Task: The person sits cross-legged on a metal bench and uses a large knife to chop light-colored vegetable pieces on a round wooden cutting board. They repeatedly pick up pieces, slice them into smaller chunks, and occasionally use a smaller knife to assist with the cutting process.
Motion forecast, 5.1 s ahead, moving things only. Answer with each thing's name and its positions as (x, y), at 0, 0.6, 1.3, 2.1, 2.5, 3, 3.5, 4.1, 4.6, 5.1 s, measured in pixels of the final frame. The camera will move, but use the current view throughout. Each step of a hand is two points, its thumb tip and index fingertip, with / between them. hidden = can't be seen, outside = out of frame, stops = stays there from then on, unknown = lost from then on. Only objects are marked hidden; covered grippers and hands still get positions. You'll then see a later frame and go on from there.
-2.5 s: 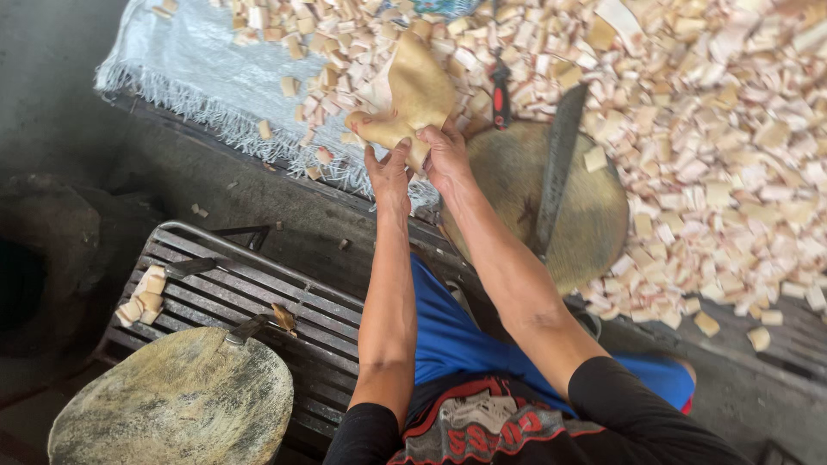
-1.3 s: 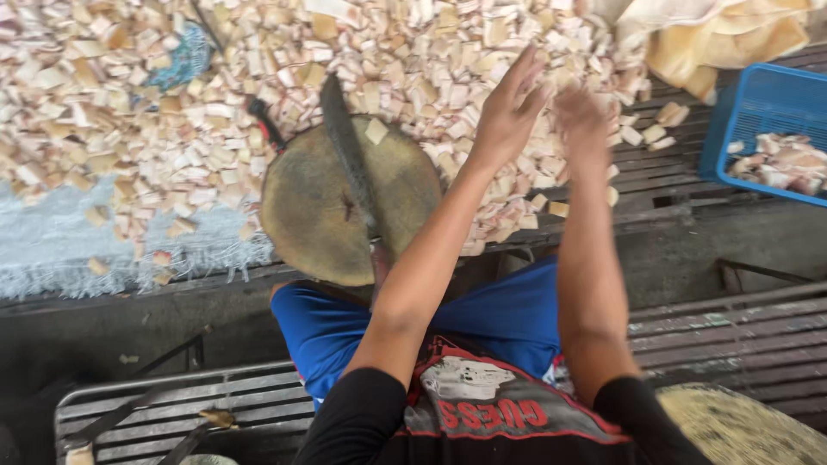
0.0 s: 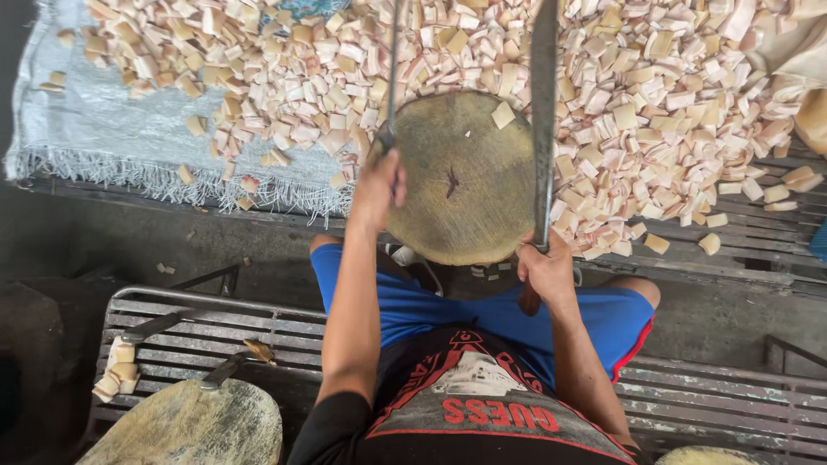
large knife with wooden handle: (543, 142) (702, 176) (531, 238) (507, 232) (783, 222) (754, 206) (496, 203) (643, 210) (584, 197) (551, 199)
honing steel with red and black handle: (392, 84) (567, 237) (542, 207) (532, 213) (637, 233) (623, 223) (571, 205) (607, 219) (573, 204) (560, 193)
left hand: (393, 155)/(400, 158) (503, 294)/(503, 295) (473, 279)/(467, 276) (467, 298)/(466, 302) (523, 305)/(521, 304) (510, 298)/(507, 296) (489, 285)/(481, 292) (517, 276)/(511, 273) (498, 266)/(493, 259) (494, 259)/(489, 261)
right hand: (521, 244)/(524, 238) (605, 260)/(605, 251) (538, 343)/(541, 337) (593, 275)/(603, 262) (655, 265)/(659, 259) (637, 253)/(636, 247) (566, 271)/(576, 257) (556, 312)/(558, 309) (540, 322)/(542, 317) (545, 303)/(546, 302)

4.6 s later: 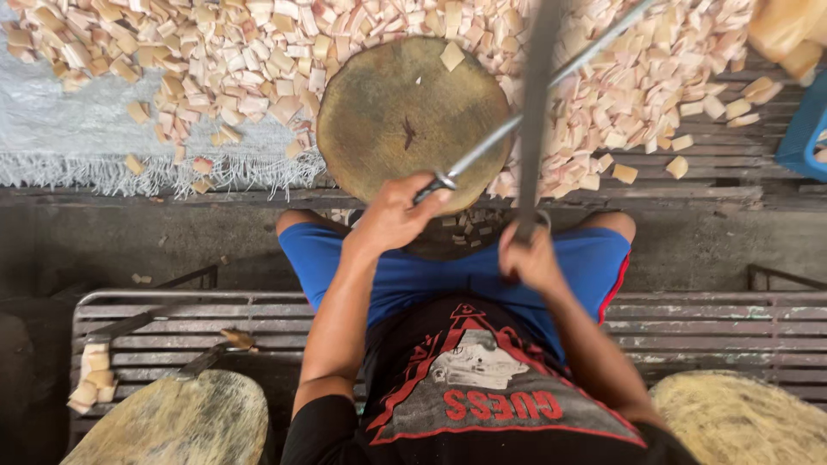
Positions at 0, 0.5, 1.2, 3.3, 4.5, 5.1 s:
large knife with wooden handle: (534, 116) (501, 125) (456, 158) (683, 71) stops
honing steel with red and black handle: (517, 120) (504, 112) (536, 130) (605, 7) stops
left hand: (446, 196)/(442, 191) (442, 191)/(441, 196) (464, 218)/(458, 230) unknown
right hand: (506, 255)/(508, 249) (510, 235)/(510, 235) (528, 212)/(536, 202) outside outside outside

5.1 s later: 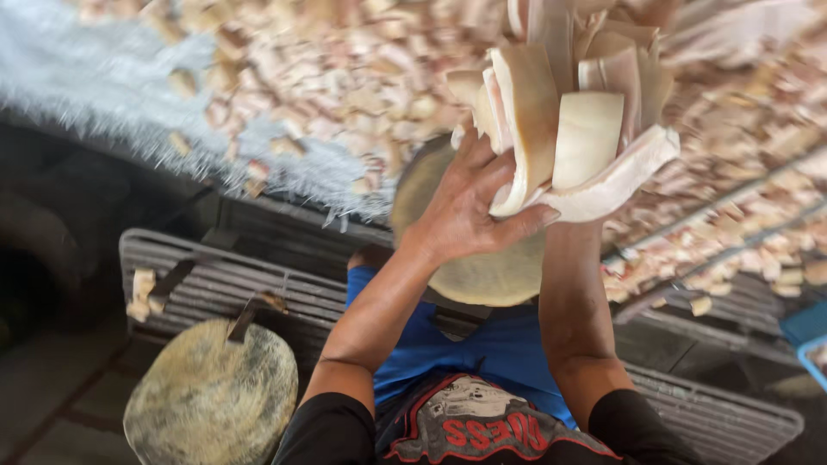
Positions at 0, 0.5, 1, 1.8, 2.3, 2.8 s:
bunch of pale rind strips: (569, 116) (326, 138) (271, 154) (291, 163) stops
left hand: (544, 209)/(546, 150) (343, 176)/(326, 157) (337, 165)/(271, 141) (486, 20)/outside unknown
right hand: (610, 156)/(602, 111) (384, 166)/(385, 110) (421, 126)/(460, 69) (681, 68)/(747, 45) unknown

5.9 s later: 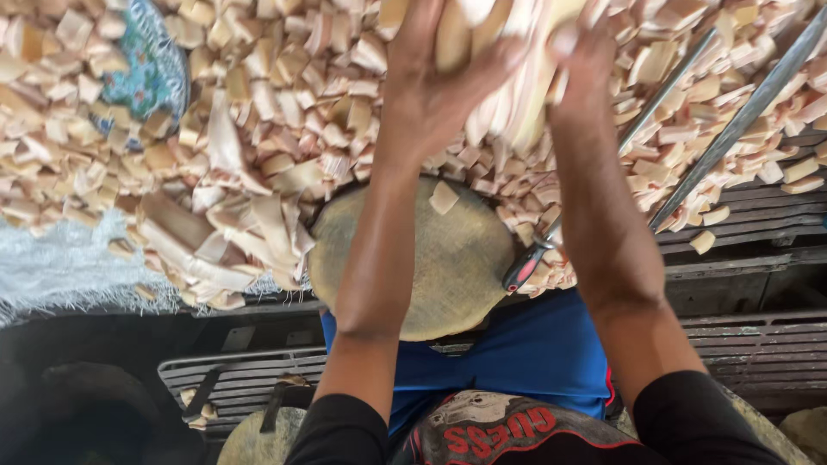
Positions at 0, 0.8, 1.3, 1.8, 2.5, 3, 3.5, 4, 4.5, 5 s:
large knife with wooden handle: (724, 142) (724, 142) (724, 142) (724, 142) (724, 142) (678, 222) (637, 309) (567, 319) (416, 288) (471, 249)
honing steel with red and black handle: (633, 129) (633, 129) (633, 129) (633, 129) (580, 215) (576, 203) (557, 325) (493, 345) (461, 315) (408, 273)
bunch of pale rind strips: (514, 65) (271, 206) (304, 227) (290, 230) (302, 218) stops
left hand: (514, 41)/outside (235, 234)/(191, 218) (262, 249)/(246, 232) (279, 267)/(265, 251) (552, 256)/(546, 255) (567, 239)/(560, 239) (501, 365)/(501, 358) (457, 390)/(452, 377) (428, 369)/(428, 364) (395, 330)/(400, 329)
right hand: (560, 23)/(568, 6) (294, 232)/(268, 193) (394, 222)/(381, 187) unknown

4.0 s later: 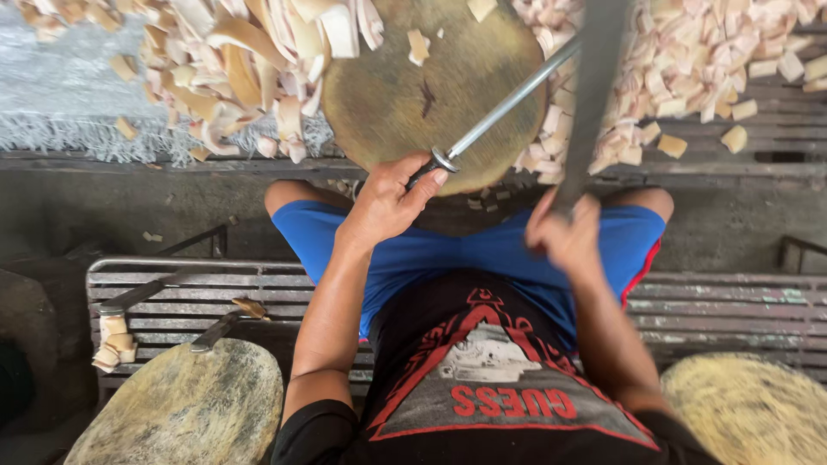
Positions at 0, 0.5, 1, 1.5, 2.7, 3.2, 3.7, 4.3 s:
large knife with wooden handle: (592, 90) (410, 97) (479, 57) outside stops
honing steel with red and black handle: (498, 114) (462, 102) (404, 69) (401, 43) (420, 33) stops
bunch of pale rind strips: (207, 90) (207, 90) (207, 90) (207, 90) (207, 90) (207, 90) (207, 90) (269, 94)
heap of chopped rind pieces: (614, 110) (614, 110) (614, 110) (614, 110) (738, 62) (676, 60) stops
left hand: (446, 177)/(442, 168) (412, 174)/(412, 181) (378, 137)/(384, 150) (420, 109)/(396, 79) (708, 8)/outside (715, 8)/outside (462, 26)/outside (303, 127)/(265, 108)
right hand: (539, 226)/(543, 226) (492, 194)/(504, 180) (499, 113)/(519, 86) (476, 115)/(504, 76) (693, 36)/outside outside/(737, 8) (421, 101)/(426, 74) (300, 125)/(325, 87)

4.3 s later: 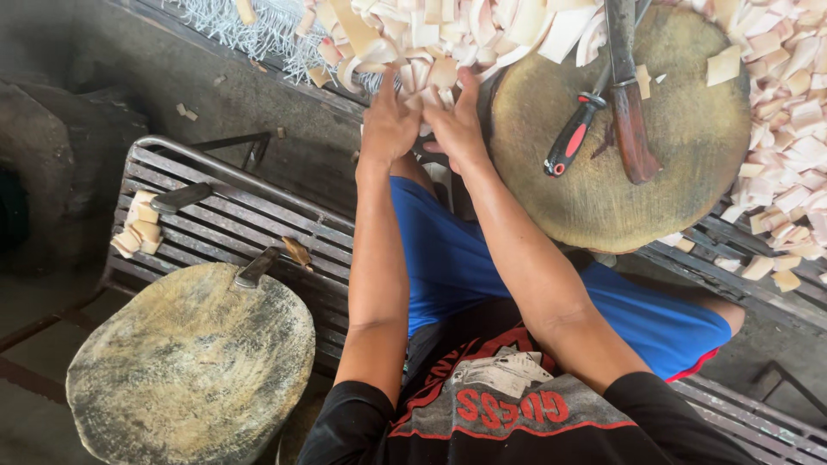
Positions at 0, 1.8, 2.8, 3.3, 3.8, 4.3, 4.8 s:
large knife with wooden handle: (622, 45) hidden (698, 217) (709, 225) (707, 223) (696, 229) (697, 223)
single pale rind strip: hidden (599, 101) (669, 222) (674, 226) (680, 224) (677, 221) (686, 222)
left hand: (421, 107)/(388, 67) (616, 130)/(600, 101) (633, 229)/(669, 209) (632, 240)/(660, 204) (646, 234)/(669, 203) (657, 230)/(678, 198) (658, 226)/(674, 192)
right hand: (425, 108)/(462, 73) outside (675, 300)/(707, 279) (688, 326)/(720, 301) (686, 324)/(716, 298) (675, 323)/(706, 297) (674, 325)/(706, 300)

